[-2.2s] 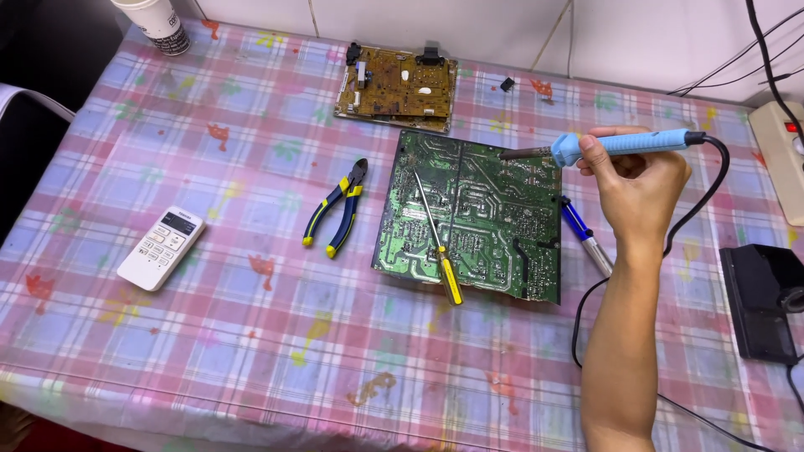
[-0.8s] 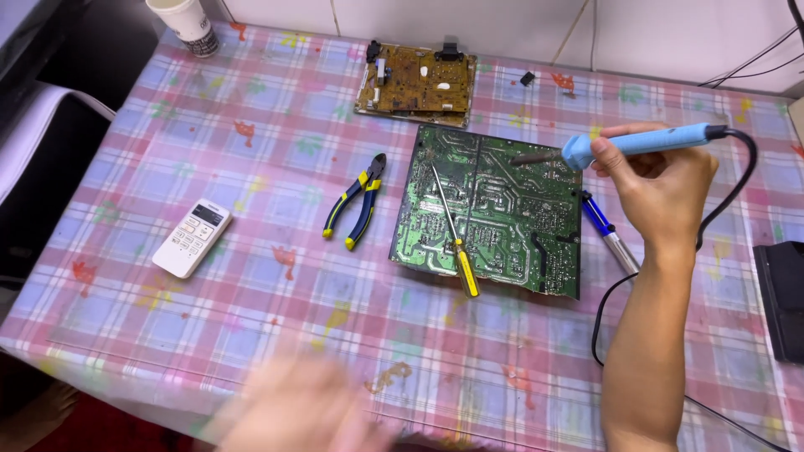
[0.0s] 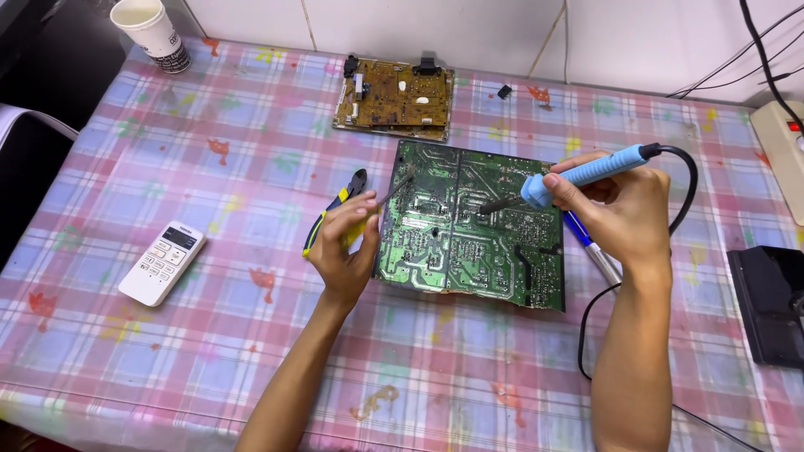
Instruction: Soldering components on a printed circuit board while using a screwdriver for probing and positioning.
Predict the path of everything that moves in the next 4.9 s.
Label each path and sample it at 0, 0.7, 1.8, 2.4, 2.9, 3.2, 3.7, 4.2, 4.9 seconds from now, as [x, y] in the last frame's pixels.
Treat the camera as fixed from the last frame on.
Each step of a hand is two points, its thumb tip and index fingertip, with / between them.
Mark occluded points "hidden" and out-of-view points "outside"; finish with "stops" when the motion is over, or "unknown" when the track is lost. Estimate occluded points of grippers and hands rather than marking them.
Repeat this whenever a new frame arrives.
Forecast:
light blue soldering iron: [560, 182] [554, 178] [537, 175] [504, 187] stops
left hand: [376, 218]/[362, 210] [386, 238]/[366, 235] [382, 232]/[364, 233] [378, 229]/[361, 234] [382, 228]/[367, 237] [380, 229]/[364, 238] stops
right hand: [548, 176]/[556, 174] [541, 176]/[551, 172] [522, 171]/[533, 169] [493, 184]/[497, 178] [489, 187]/[493, 183] stops

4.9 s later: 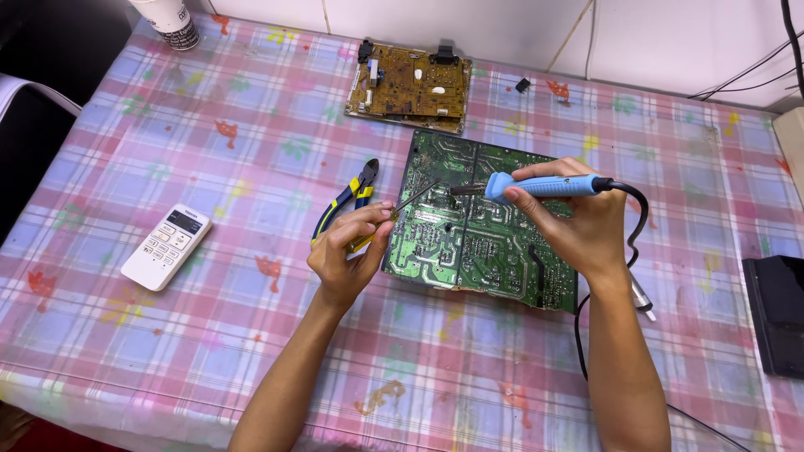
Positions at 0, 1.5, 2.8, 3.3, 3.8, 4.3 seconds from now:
light blue soldering iron: [523, 187] [540, 190] [539, 190] [540, 184] [531, 185] [577, 175]
yellow-handled screwdriver: [392, 212] [413, 219] [414, 212] [417, 214] [421, 218] [447, 229]
left hand: [393, 221]/[377, 230] [415, 240]/[397, 247] [420, 232]/[409, 242] [424, 235]/[413, 244] [426, 238]/[416, 249] [448, 265]/[437, 265]
right hand: [513, 185]/[517, 180] [525, 193]/[535, 181] [527, 186]/[531, 184] [525, 183]/[531, 178] [520, 182]/[525, 178] [562, 172]/[571, 170]

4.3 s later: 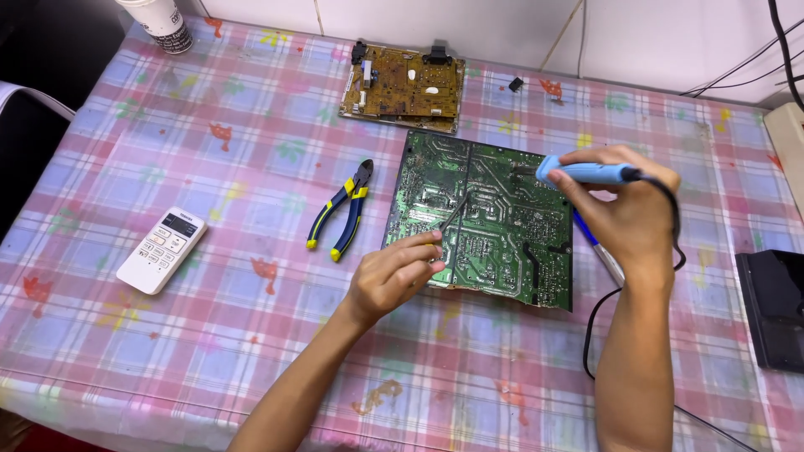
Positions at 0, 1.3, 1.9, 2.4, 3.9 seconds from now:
light blue soldering iron: [567, 172] [555, 194] [554, 193] [551, 205] [557, 270]
yellow-handled screwdriver: [440, 229] [397, 209] [419, 228] [420, 228] [453, 233]
left hand: [441, 264]/[429, 265] [396, 226]/[384, 233] [410, 238]/[394, 242] [412, 241]/[398, 244] outside
right hand: [552, 170]/[561, 168] [538, 196]/[548, 185] [537, 197]/[546, 187] [535, 208]/[541, 201] [558, 283]/[561, 273]

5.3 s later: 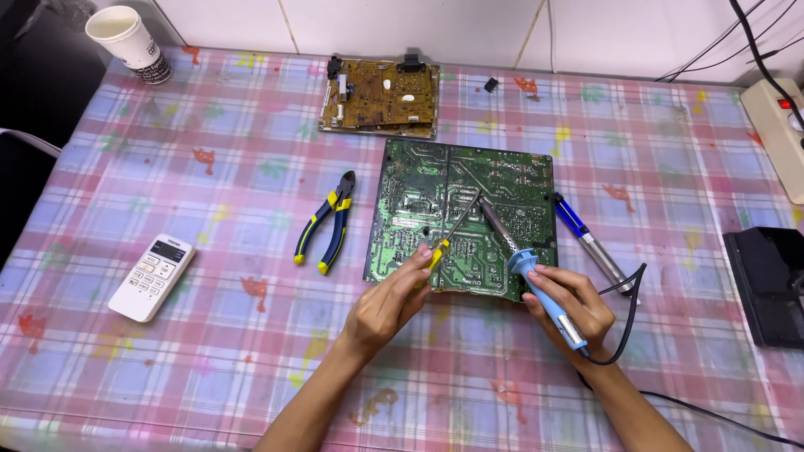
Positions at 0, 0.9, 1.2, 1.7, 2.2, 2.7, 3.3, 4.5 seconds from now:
light blue soldering iron: [529, 270] [535, 267] [536, 270] [536, 270] [544, 267] [521, 280] [514, 280] [544, 267]
yellow-handled screwdriver: [447, 239] [409, 231] [415, 235] [417, 237] [421, 240] [427, 243] [426, 241] [437, 249]
left hand: [431, 283]/[431, 270] [383, 257]/[375, 237] [395, 265]/[388, 249] [403, 267]/[397, 253] [409, 273]/[406, 259] [417, 276]/[414, 267] [414, 273]/[411, 265] [431, 282]/[430, 280]
right hand: [526, 288]/[528, 275] [533, 279]/[540, 273] [536, 281]/[543, 278] [536, 283]/[544, 277] [550, 275]/[557, 272] [520, 295]/[522, 290] [510, 298]/[512, 291] [547, 274]/[553, 269]

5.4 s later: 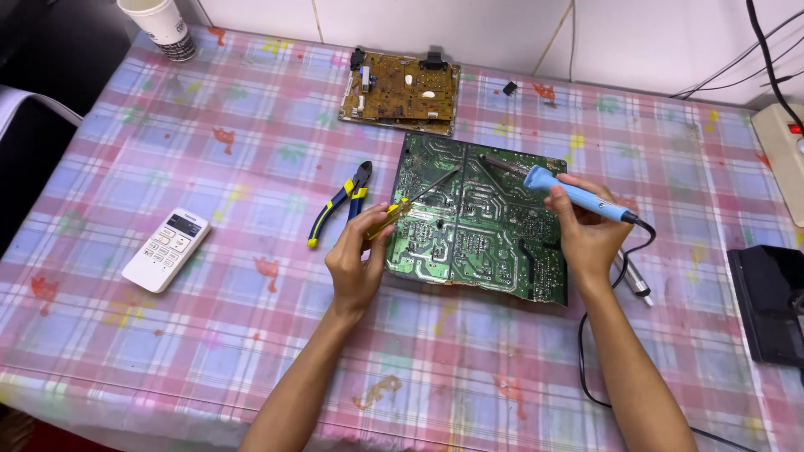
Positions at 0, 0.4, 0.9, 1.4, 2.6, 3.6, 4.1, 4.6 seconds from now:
light blue soldering iron: [554, 186] [580, 189] [575, 229] [580, 255] [571, 254] [542, 265] [543, 265] [548, 262]
yellow-handled screwdriver: [411, 201] [430, 185] [447, 172] [436, 201] stops
left hand: [391, 225]/[387, 216] [408, 208]/[411, 195] [426, 187]/[438, 171] [407, 219]/[416, 212] stops
right hand: [552, 190]/[560, 182] [580, 194]/[586, 185] [574, 231]/[581, 226] [585, 251]/[587, 250] [574, 255]/[577, 253] [535, 278]/[533, 276] [540, 277]/[535, 276] [546, 276]/[549, 270]

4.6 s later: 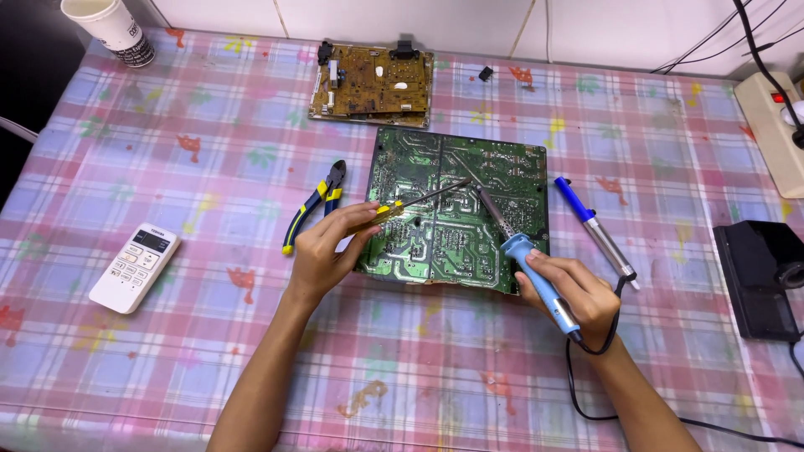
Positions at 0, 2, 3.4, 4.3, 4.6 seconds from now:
light blue soldering iron: [525, 257] [562, 239] [560, 243] [579, 188] [562, 153]
yellow-handled screwdriver: [406, 203] [390, 214] [392, 202] [387, 203] [385, 204]
left hand: [378, 224]/[378, 216] outside/[147, 251] [353, 222]/[349, 204] [350, 226]/[342, 210] [348, 226]/[340, 209]
right hand: [523, 272]/[526, 265] [562, 239]/[572, 237] [565, 245]/[569, 243] [587, 173]/[586, 181] [560, 135]/[562, 148]

